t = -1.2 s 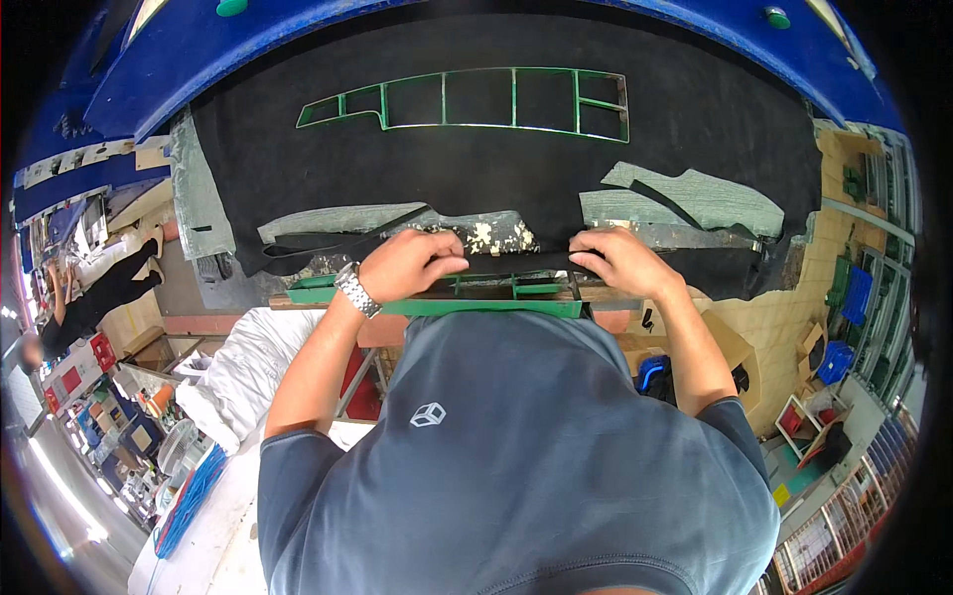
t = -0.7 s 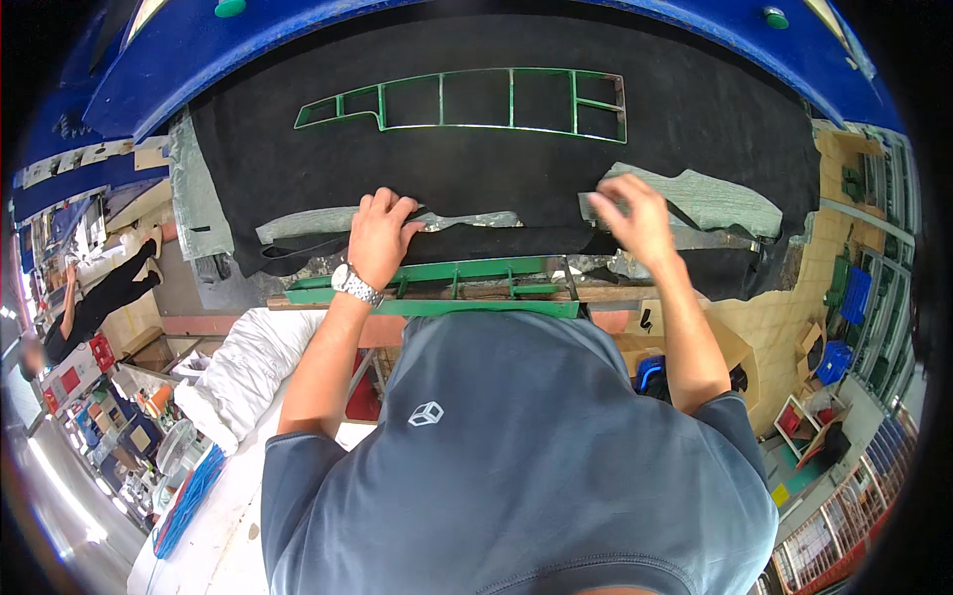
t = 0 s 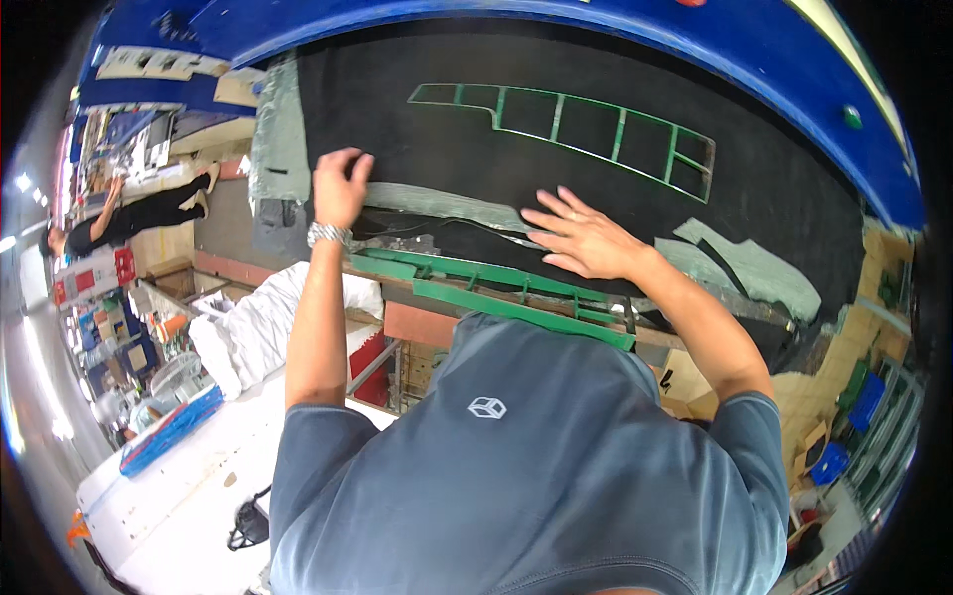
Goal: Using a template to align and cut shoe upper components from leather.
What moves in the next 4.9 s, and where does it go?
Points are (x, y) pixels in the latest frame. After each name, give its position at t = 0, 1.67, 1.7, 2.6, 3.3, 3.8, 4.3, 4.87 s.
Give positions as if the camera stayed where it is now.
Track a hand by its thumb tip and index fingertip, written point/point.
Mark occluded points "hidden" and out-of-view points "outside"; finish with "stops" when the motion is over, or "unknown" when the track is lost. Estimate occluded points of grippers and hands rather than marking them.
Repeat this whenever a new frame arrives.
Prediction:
narrow green cutting die: (573, 125) (573, 125) (573, 125) (573, 125) (523, 167) (538, 168) (540, 180) (539, 181)
large black leather hide: (543, 167) (502, 183) (500, 183) (517, 188) (564, 115) stops
left hand: (368, 162)/(356, 157) (303, 59)/(291, 66) (296, 61)/(284, 71) (306, 178)/(291, 188) (389, 192)/(370, 157) (377, 180)/(367, 169) stops
right hand: (552, 257)/(535, 229) (472, 229)/(457, 194) (467, 214)/(457, 177) (554, 171)/(555, 117) (589, 202)/(585, 138) (693, 209)/(697, 194) (658, 243)/(666, 221) (664, 242)/(667, 219)

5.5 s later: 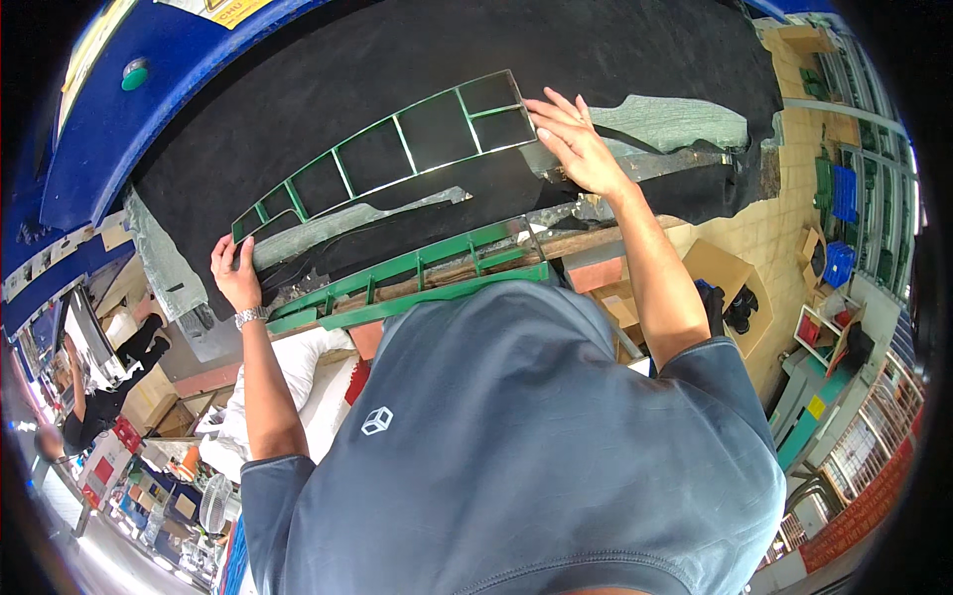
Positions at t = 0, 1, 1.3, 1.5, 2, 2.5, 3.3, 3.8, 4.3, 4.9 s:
narrow green cutting die: (380, 155) (354, 166) stops
wide green cutting die: (410, 280) (410, 280) (403, 281) (410, 275) (394, 270) (303, 158) (355, 88) outside (469, 57) (379, 81)
large black leather hide: (410, 74) (410, 74) (410, 74) (410, 74) (410, 74) (410, 74) (410, 74) (410, 74) (392, 109) (336, 162)
left hand: (249, 240)/(238, 237) (253, 245)/(237, 236) (374, 317)/(363, 289) (403, 312)/(389, 296) (379, 297)/(366, 301) (241, 313)/(278, 322) (282, 269)/(299, 271) (245, 178)/(249, 168) (163, 160)/(145, 188) (146, 177)/(140, 189)
right hand: (540, 135)/(525, 121) (551, 143)/(545, 124) (483, 278)/(473, 260) (483, 278)/(477, 268) (494, 235)/(488, 214) (419, 166)/(408, 89) (384, 262)/(368, 148) (491, 133)/(496, 21) (590, 95)/(552, 19) (469, 70)/(421, 19)

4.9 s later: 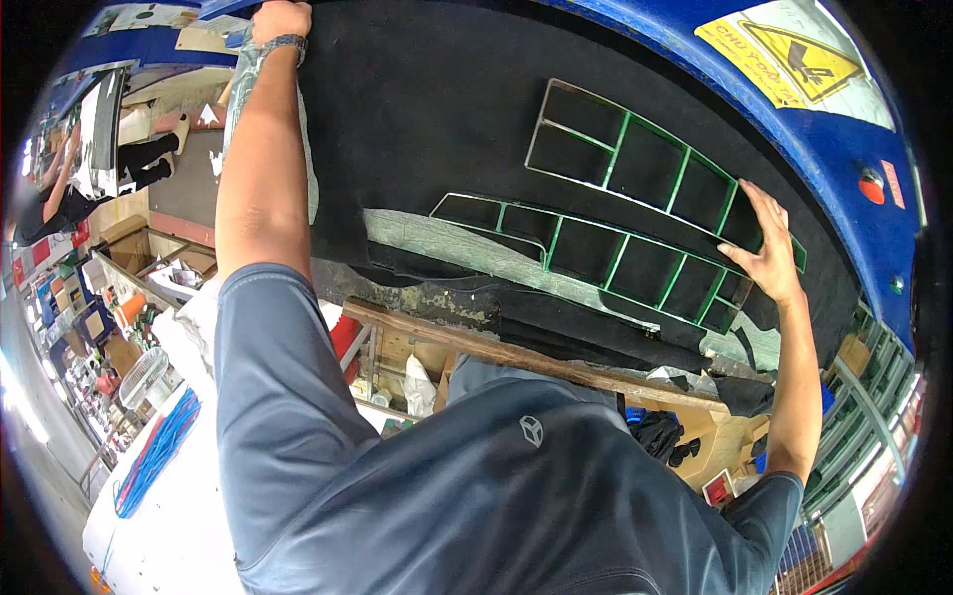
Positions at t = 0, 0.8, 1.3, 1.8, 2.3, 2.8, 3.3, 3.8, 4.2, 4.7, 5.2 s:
wide green cutting die: (663, 174) (595, 150) (602, 154) (602, 158) (613, 162) (629, 166) (606, 152) stops
large black leather hide: (491, 141) (593, 280) stops
sliding press table with wooden edge: (514, 342) (514, 342) (514, 342) (514, 342) (514, 342) (514, 342) (514, 342) (577, 265) (583, 239) (592, 226) (555, 256)
left hand: (294, 3)/(274, 12) (314, 111)/(296, 96) (426, 175)/(430, 149) (419, 171)/(443, 151) (410, 167)/(429, 141) (411, 163)/(427, 137) (469, 266)/(474, 251) (508, 294)/(522, 267) (517, 264)/(528, 241) (533, 244)/(540, 217) (514, 281)/(516, 258)
right hand: (730, 248)/(743, 182) (670, 228)/(684, 161) (678, 232)/(687, 165) (674, 230)/(684, 163) (760, 248)/(760, 241) (753, 256)/(751, 246) (787, 280)/(794, 270) (896, 372)/(880, 342) (707, 349)/(729, 333) (699, 330)/(722, 319) (705, 338)/(717, 333)

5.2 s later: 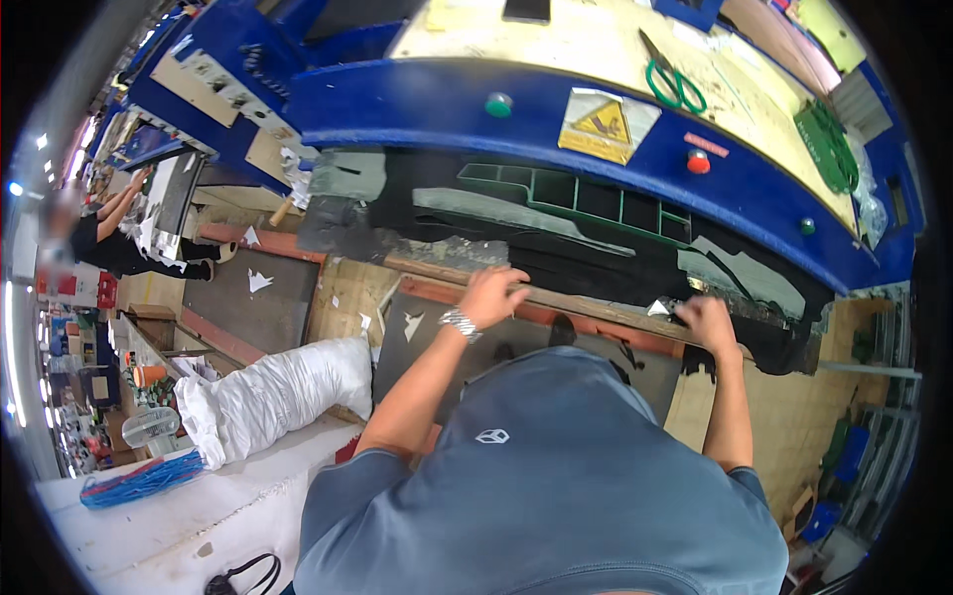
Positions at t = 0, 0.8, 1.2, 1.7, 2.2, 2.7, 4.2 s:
narrow green cutting die: (578, 196) (577, 282) (577, 344) (587, 331) stops
sliding press table with wooden edge: (551, 295) (538, 356) stops
narrow cut black leather piece: hidden hidden (563, 242) (655, 231) (518, 210) (421, 267) hidden
left hand: (523, 295)/(523, 282) (469, 250)/(460, 250) (491, 249)/(486, 244) (659, 274)/(651, 223) (519, 340)/(514, 321) (404, 362)/(407, 355) (561, 163)/(559, 141)
right hand: (677, 315)/(686, 312) (618, 319)/(636, 320) (610, 378)/(620, 377) (658, 245)/(657, 224) (519, 86)/(537, 89) (450, 159)/(458, 157) (615, 253)/(625, 188)

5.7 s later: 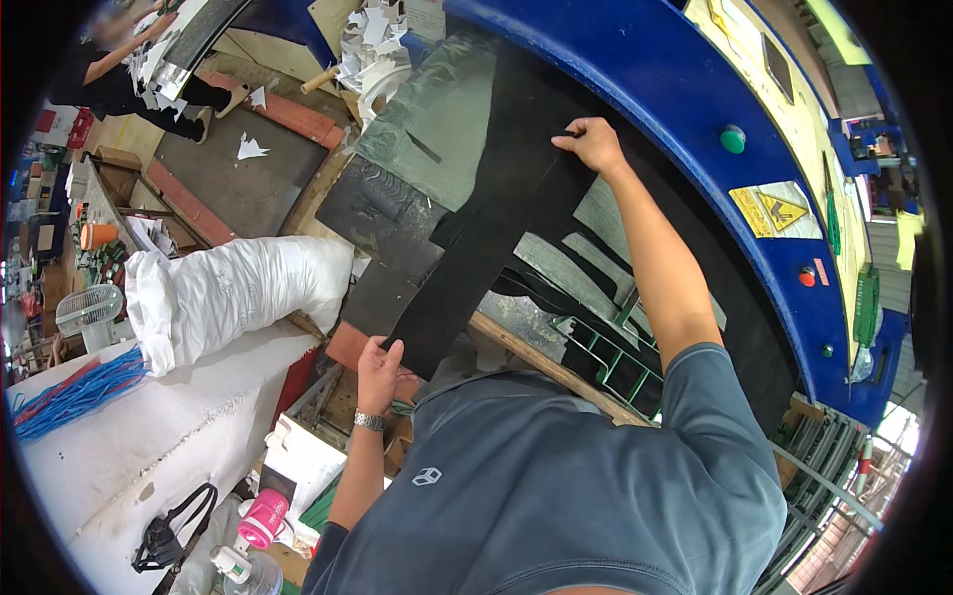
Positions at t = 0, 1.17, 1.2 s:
left hand: (400, 341)/(397, 340) (470, 251)/(455, 183) (478, 264)/(475, 193)
right hand: (556, 141)/(568, 138) (545, 156)/(549, 144) (551, 175)/(555, 161)

